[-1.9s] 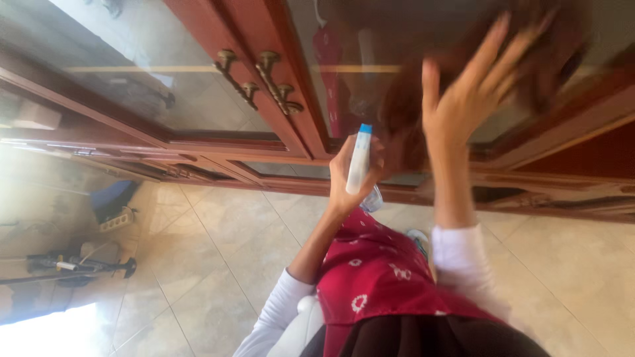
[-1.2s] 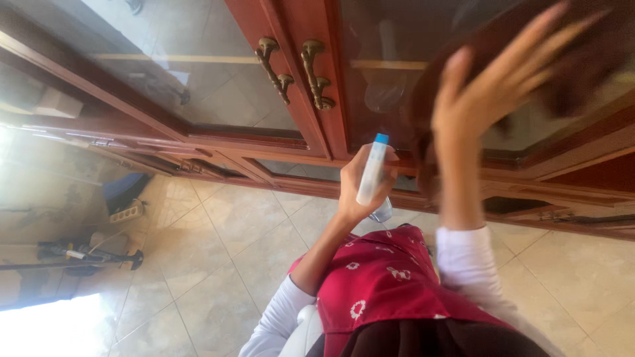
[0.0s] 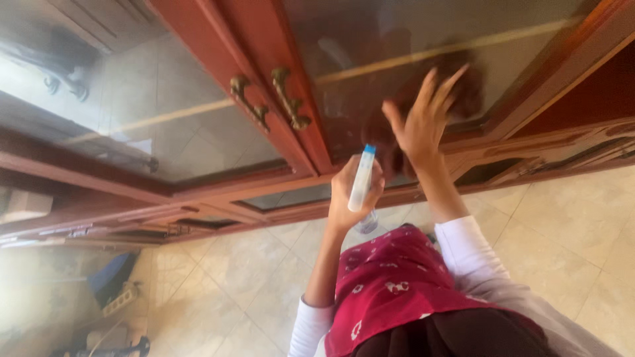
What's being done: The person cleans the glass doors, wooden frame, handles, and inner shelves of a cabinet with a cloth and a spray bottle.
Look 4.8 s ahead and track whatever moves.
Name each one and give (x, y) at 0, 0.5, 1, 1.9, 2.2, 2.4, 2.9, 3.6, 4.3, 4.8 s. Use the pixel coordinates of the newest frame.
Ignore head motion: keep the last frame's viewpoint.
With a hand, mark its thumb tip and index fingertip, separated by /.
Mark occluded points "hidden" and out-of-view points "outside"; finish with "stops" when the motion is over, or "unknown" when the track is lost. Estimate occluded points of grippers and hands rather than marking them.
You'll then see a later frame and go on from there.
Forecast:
clear spray bottle with white and blue head: (363, 190) (368, 180) (385, 171) (381, 173) (396, 170) (375, 159) (338, 115) (310, 32) (320, 22) (341, 45)
dark brown cloth: (437, 104) (417, 134) (475, 71) (427, 97) (559, 38) outside outside outside outside outside
left hand: (380, 180)/(375, 169) (382, 170)/(374, 157) (396, 160)/(392, 144) (396, 161)/(387, 149) (419, 159)/(414, 144) (397, 141)/(391, 122) (361, 103)/(353, 73) (336, 12)/outside outside (364, 17)/outside
right hand: (387, 103)/(434, 69) (377, 139)/(409, 116) (442, 62)/(506, 26) (382, 102)/(412, 65) (548, 26)/(625, 3) outside outside outside outside outside

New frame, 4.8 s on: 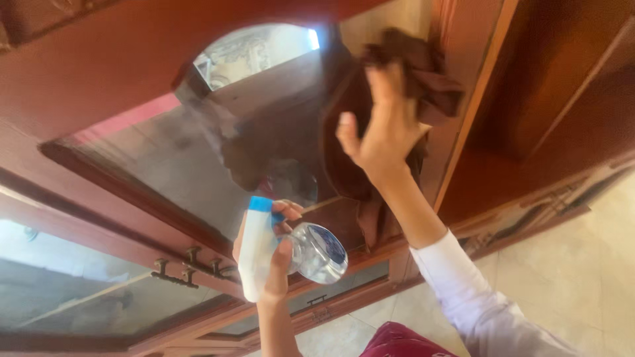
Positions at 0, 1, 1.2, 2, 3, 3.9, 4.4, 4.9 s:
clear spray bottle with white and blue head: (280, 252) (378, 212) (391, 213) (334, 279) (257, 315) (222, 313) (226, 311) (232, 317)
dark brown cloth: (392, 114) (438, 162) (450, 139) (401, 112) (324, 163) (299, 234) (318, 233) (288, 182)
left hand: (287, 241)/(281, 206) (393, 201)/(375, 168) (407, 201)/(385, 172) (339, 265)/(319, 244) (268, 304)/(260, 261) (239, 295)/(232, 278) (246, 300)/(236, 277) (250, 304)/(252, 268)
right hand: (337, 108)/(367, 64) (402, 163)/(427, 128) (414, 137)/(443, 102) (367, 120)/(395, 78) (282, 171)/(296, 134) (280, 243)/(273, 228) (290, 257)/(289, 238) (261, 156)/(249, 133)

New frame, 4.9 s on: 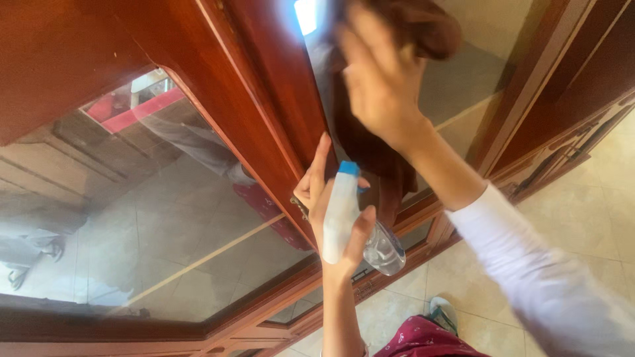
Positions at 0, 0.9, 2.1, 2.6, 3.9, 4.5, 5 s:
clear spray bottle with white and blue head: (354, 225) (410, 187) (417, 236) (377, 283) (334, 336) (333, 356) (331, 355)
dark brown cloth: (387, 79) (410, 81) (509, 81) (443, 167) (320, 208) (312, 206) (365, 253)
left hand: (377, 204)/(361, 177) (440, 166)/(418, 140) (435, 214)/(413, 200) (388, 269)/(370, 248) (339, 323)/(321, 312) (335, 338)/(320, 331) (334, 337)/(318, 325)
right hand: (353, 56)/(346, 24) (387, 83)/(377, 73) (473, 73)/(518, 28) (427, 163)/(458, 139) (287, 228)/(282, 208) (292, 205)/(291, 177) (355, 260)/(338, 262)

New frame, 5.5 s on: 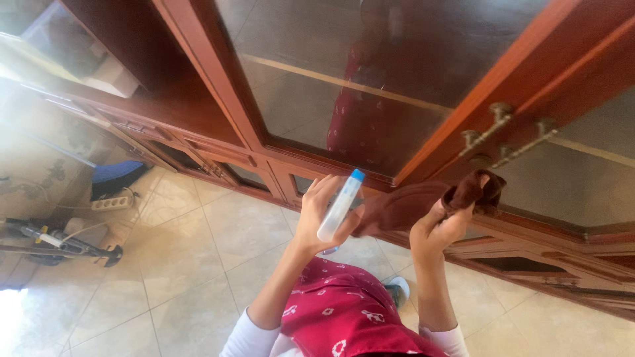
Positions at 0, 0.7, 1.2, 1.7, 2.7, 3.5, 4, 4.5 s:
clear spray bottle with white and blue head: (337, 212) (304, 208) (323, 197) (351, 198) (450, 185) (468, 63) (503, 62) (494, 62)
dark brown cloth: (437, 203) (369, 118) (424, 82) (441, 182) outside (627, 40) outside outside
left hand: (357, 209)/(356, 189) (325, 202)/(324, 183) (343, 185)/(340, 166) (373, 191)/(370, 178) (484, 185)/(471, 162) (527, 56)/(494, 57) (561, 56)/(520, 53) (546, 55)/(513, 52)
right hand: (447, 198)/(475, 180) (348, 119)/(353, 90) (358, 89)/(408, 36) (421, 155)/(426, 143) outside (608, 7)/outside outside outside

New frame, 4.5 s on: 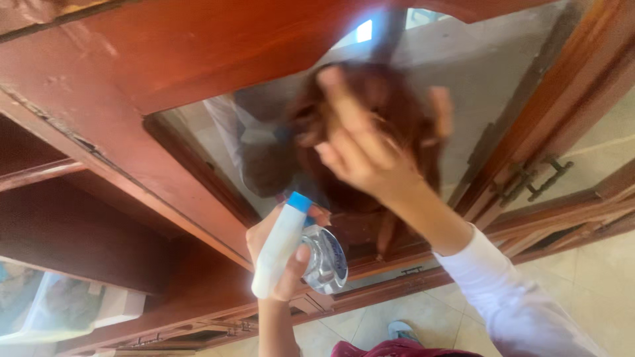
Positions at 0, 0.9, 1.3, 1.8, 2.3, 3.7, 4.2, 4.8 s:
clear spray bottle with white and blue head: (296, 251) (294, 264) (265, 290) (256, 290) (245, 301) (267, 313) (263, 305) (280, 298)
dark brown cloth: (367, 134) (363, 119) (333, 141) (332, 156) (343, 242) (345, 215) (346, 222) (311, 203)
left hand: (307, 248)/(313, 212) (309, 264)/(317, 228) (291, 282)/(298, 252) (272, 288)/(282, 255) (260, 290)/(262, 267) (280, 308)/(283, 287) (275, 300)/(280, 279) (291, 300)/(294, 273)
right hand: (329, 128)/(343, 103) (318, 130)/(337, 84) (311, 129)/(331, 93) (280, 147)/(291, 114) (318, 245)/(319, 240) (314, 216)/(326, 201) (311, 231)/(325, 211) (277, 208)/(280, 178)

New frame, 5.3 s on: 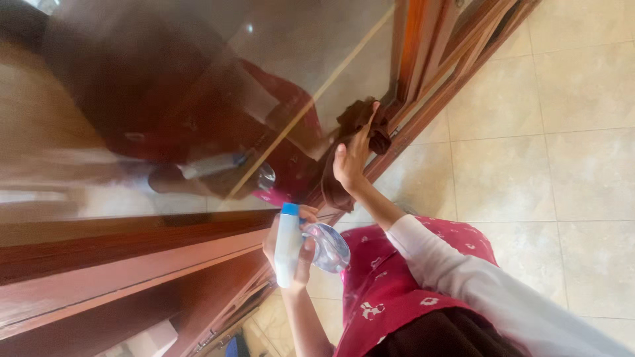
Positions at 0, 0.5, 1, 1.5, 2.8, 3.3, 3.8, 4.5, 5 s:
clear spray bottle with white and blue head: (303, 247) (308, 217) (309, 209) (340, 210) (417, 181) (459, 181) (421, 258) (346, 332) (325, 347)
dark brown cloth: (355, 144) (232, 71) (360, 128) (385, 59) (405, 111) (537, 76) (388, 100) (345, 213) (288, 259)
left hand: (312, 237)/(308, 215) (316, 217)/(315, 187) (325, 207)/(313, 180) (354, 210)/(339, 182) (435, 163)/(424, 147) (473, 161)/(467, 141) (430, 237)/(417, 228) (353, 308)/(336, 298) (331, 328)/(317, 319)
right hand: (343, 147)/(371, 115) (197, 144)/(177, 82) (349, 126)/(374, 98) (325, 49)/(334, 14) (391, 124)/(394, 97) (573, 27)/(562, 0) (354, 142)/(333, 102) (343, 173)/(342, 170) (289, 241)/(273, 248)

